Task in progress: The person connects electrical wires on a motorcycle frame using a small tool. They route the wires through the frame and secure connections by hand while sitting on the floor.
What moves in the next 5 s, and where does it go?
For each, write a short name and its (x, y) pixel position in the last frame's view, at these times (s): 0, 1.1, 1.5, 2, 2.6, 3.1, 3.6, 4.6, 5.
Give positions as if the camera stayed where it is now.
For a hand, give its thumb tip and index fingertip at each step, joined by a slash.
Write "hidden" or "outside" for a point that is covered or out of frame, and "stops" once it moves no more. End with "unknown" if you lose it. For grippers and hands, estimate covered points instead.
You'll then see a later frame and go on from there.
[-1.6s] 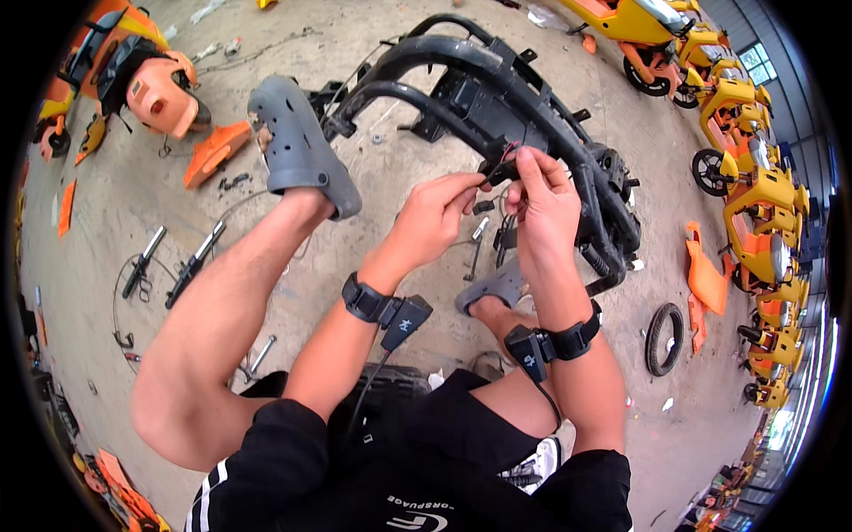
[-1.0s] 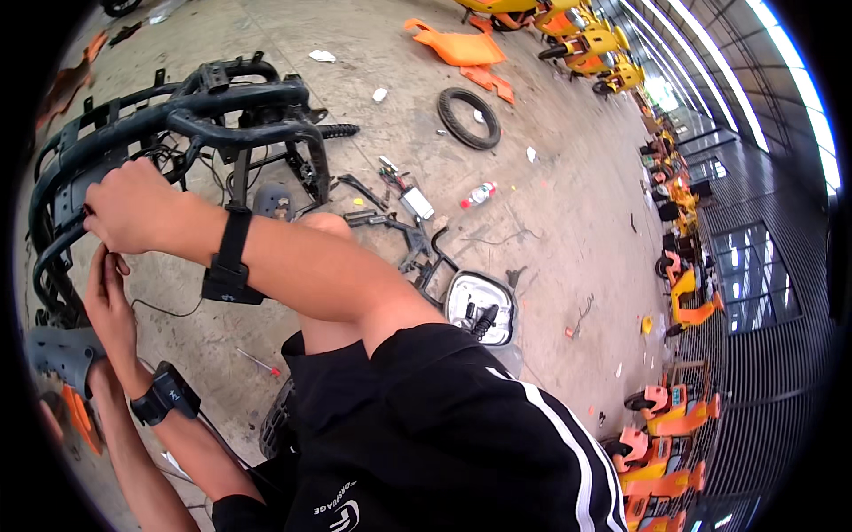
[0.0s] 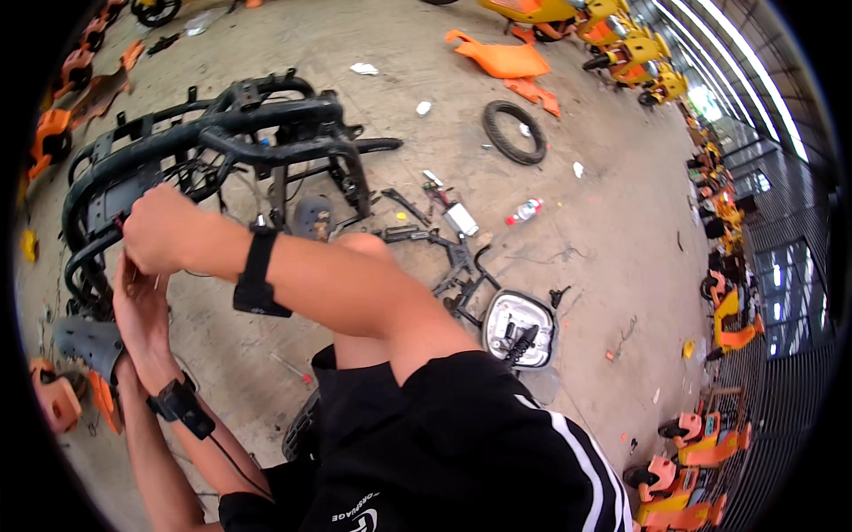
thin black cable: (166, 277) (184, 293) (184, 301) (191, 278) (191, 284) (182, 290) (193, 295) (196, 309) (200, 327)
left hand: (119, 261)/(134, 240) (133, 237)/(152, 239) (130, 246)/(147, 256) (127, 258)/(141, 260) (128, 268)/(119, 245) (129, 227)/(130, 205) (164, 205)/(161, 175) (152, 234)/(141, 232) (150, 239)/(153, 230)
right hand: (146, 254)/(153, 246) (157, 226)/(165, 229) (130, 231)/(139, 254) (116, 250)/(108, 241) (122, 248)/(114, 225) (139, 242)/(140, 240) (156, 241)/(152, 234) (143, 233)/(149, 225) (141, 187)/(128, 199)

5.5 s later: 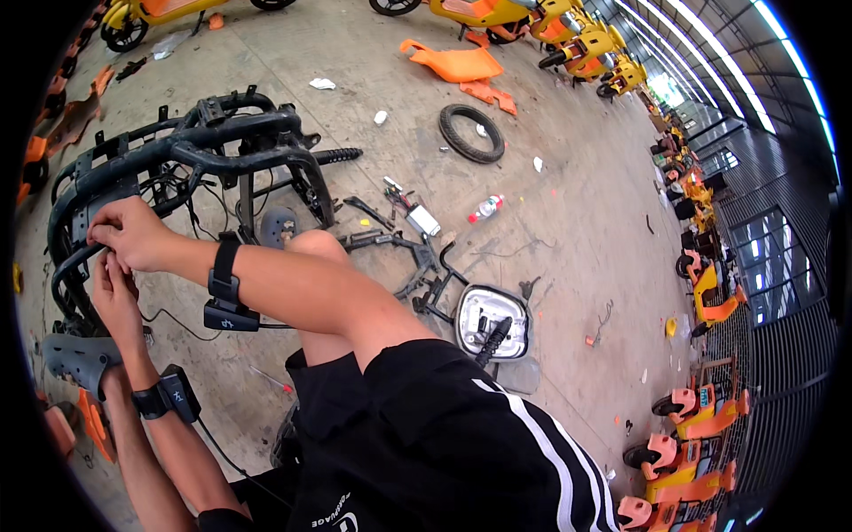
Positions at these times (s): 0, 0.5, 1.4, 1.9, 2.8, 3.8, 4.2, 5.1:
thin black cable: (166, 317) (165, 324) (178, 349) (171, 338) (152, 337) (157, 342) (160, 326) (169, 331)
left hand: (109, 255)/(115, 244) (109, 262)/(109, 250) (123, 256)/(121, 251) (133, 261)/(133, 260) (115, 248)/(118, 243) (121, 259)/(119, 246) (111, 266)/(112, 250) (100, 260)/(99, 251)
right hand: (99, 236)/(96, 238) (109, 215)/(103, 198) (159, 220)/(152, 212) (110, 226)/(112, 223) (133, 218)/(126, 210) (135, 219)/(125, 216) (133, 247)/(131, 242) (133, 279)/(132, 265)

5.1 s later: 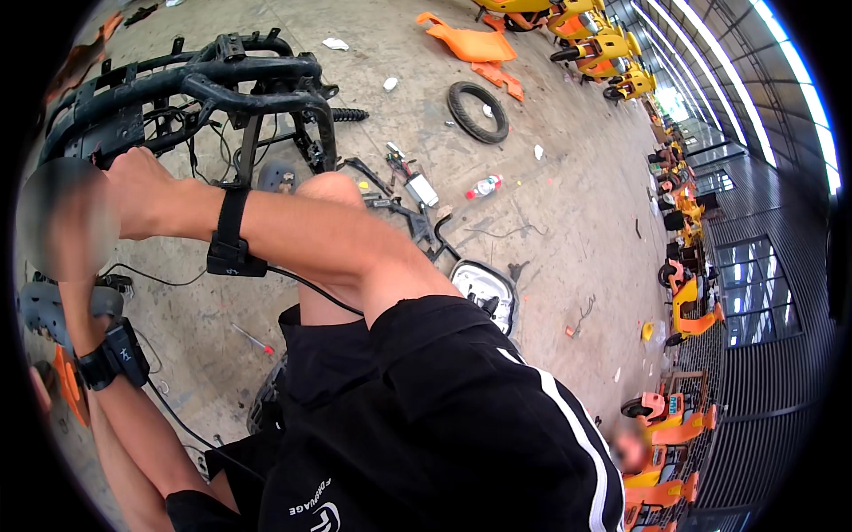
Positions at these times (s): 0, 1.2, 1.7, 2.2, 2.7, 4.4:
thin black cable: (153, 279) (150, 266) (147, 275) (151, 268) (139, 310) (107, 256)
thin red wire: hidden hidden hidden hidden (104, 184) (102, 166)
left hand: (88, 198)/(87, 190) (103, 188)/(107, 207) (100, 204)/(103, 224) (100, 182)/(113, 187) (100, 210)/(109, 221) (95, 188)/(99, 199)
right hand: (121, 218)/(121, 203) (92, 177)/(90, 166) (82, 200)/(77, 167) (120, 143)/(114, 154) (130, 171)/(121, 181) (130, 161)/(123, 166)

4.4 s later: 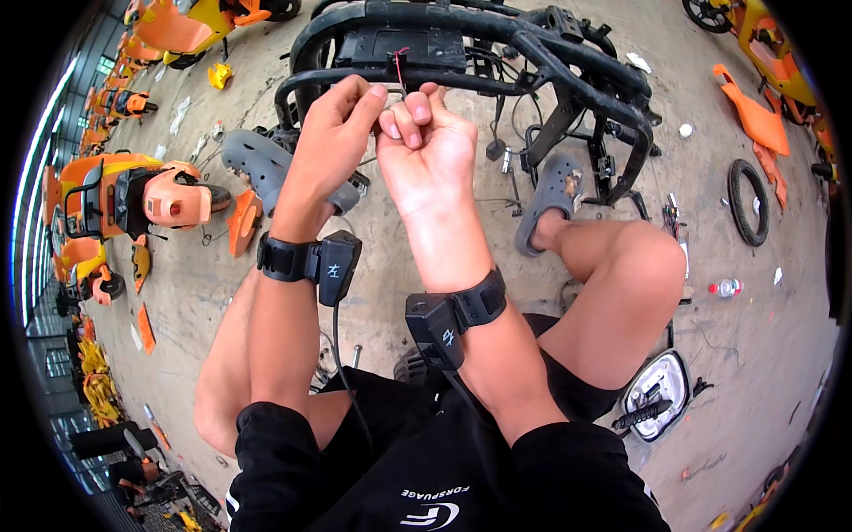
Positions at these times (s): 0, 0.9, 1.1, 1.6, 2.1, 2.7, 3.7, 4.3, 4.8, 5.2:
thin black cable: (373, 160) (387, 201) (390, 206) (390, 226) (389, 218) (392, 227) (397, 240) (401, 240) (407, 242) (406, 146)
thin red wire: (399, 72) (409, 79) (411, 78) (404, 69) (414, 72) (409, 83) (408, 82) (406, 95) (408, 86) (392, 80)
left hand: (383, 89)/(384, 102) (410, 125)/(417, 116) (415, 127)/(423, 126) (417, 121)/(424, 132) (404, 122)/(407, 135) (408, 130)/(412, 133) (416, 141)/(422, 134) (415, 150)/(423, 140) (420, 146)/(426, 144) (413, 141)/(422, 121)
right hand: (438, 84)/(430, 85) (498, 114)/(462, 99) (467, 111)/(444, 89) (469, 59)/(439, 67) (483, 76)/(469, 77) (480, 111)/(474, 114) (492, 119)/(471, 127) (493, 141)/(475, 154) (486, 130)/(462, 140) (474, 72)/(445, 90)

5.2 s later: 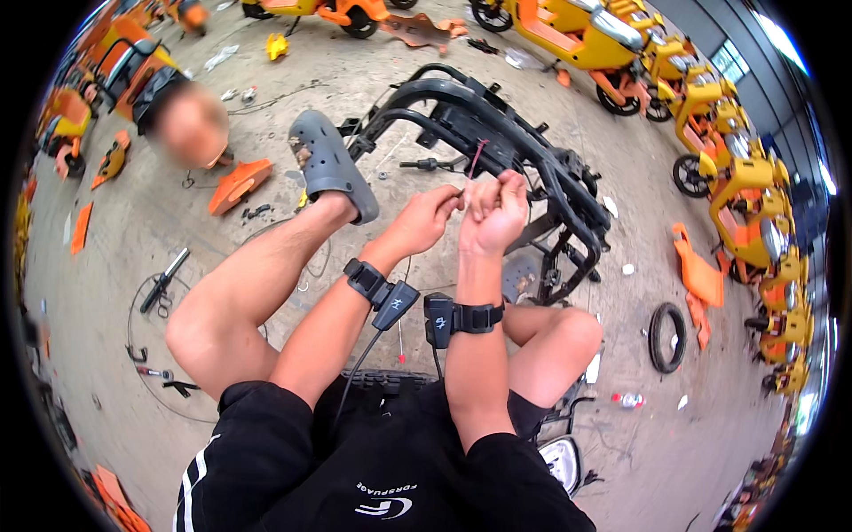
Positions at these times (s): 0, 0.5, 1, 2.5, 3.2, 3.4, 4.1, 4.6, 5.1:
black metal motorcycle frame: (499, 136) (499, 136) (499, 136) (499, 136) (499, 136) (499, 136) (499, 136) (497, 102) (496, 122)
thin black cable: (453, 202) (418, 252) (423, 247) (441, 223) (437, 230) (431, 227) (429, 229) (433, 291) (382, 313)
left hand: (453, 201)/(463, 191) (474, 176)/(483, 185) (476, 173)/(481, 182) (456, 238)/(465, 259) (443, 268)/(448, 273) (439, 276)/(445, 283) (434, 293)/(438, 292) (415, 302)/(414, 313) (339, 255)/(358, 261)
right hand: (520, 179)/(501, 182) (520, 212)/(503, 217) (510, 238)/(494, 247) (497, 261)/(480, 255) (452, 247)/(428, 258) (447, 255)/(424, 266) (443, 265)/(420, 276) (512, 118)/(520, 116) (577, 153)/(575, 156)

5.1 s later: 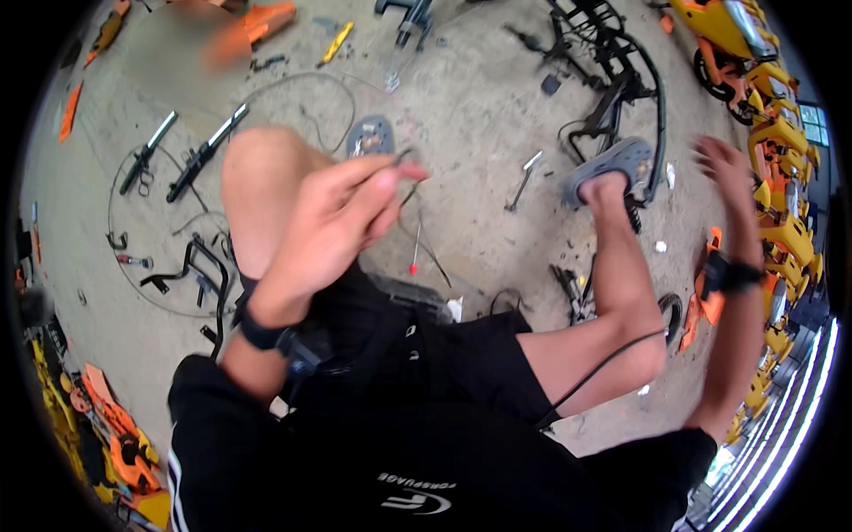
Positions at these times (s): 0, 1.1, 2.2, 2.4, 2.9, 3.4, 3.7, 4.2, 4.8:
black metal motorcycle frame: (612, 47) (612, 47) (612, 47) (612, 47) (612, 47) (601, 27) (605, 26) (608, 33) (586, 32)
thin black cable: (418, 219) (488, 145) (514, 154) (464, 196) (349, 61) (402, 73) (425, 120) stops
left hand: (402, 174)/(427, 185) (531, 169)/(531, 178) (547, 106)/(548, 121) (569, 97)/(570, 119) outside outside outside unknown
right hand: (710, 151)/(703, 148) (637, 145)/(625, 127) (549, 139)/(538, 128) (570, 153)/(558, 133) (624, 198)/(630, 191) (615, 139)/(616, 159) (600, 153)/(599, 170) (575, 153)/(571, 168) (581, 159)/(578, 172)

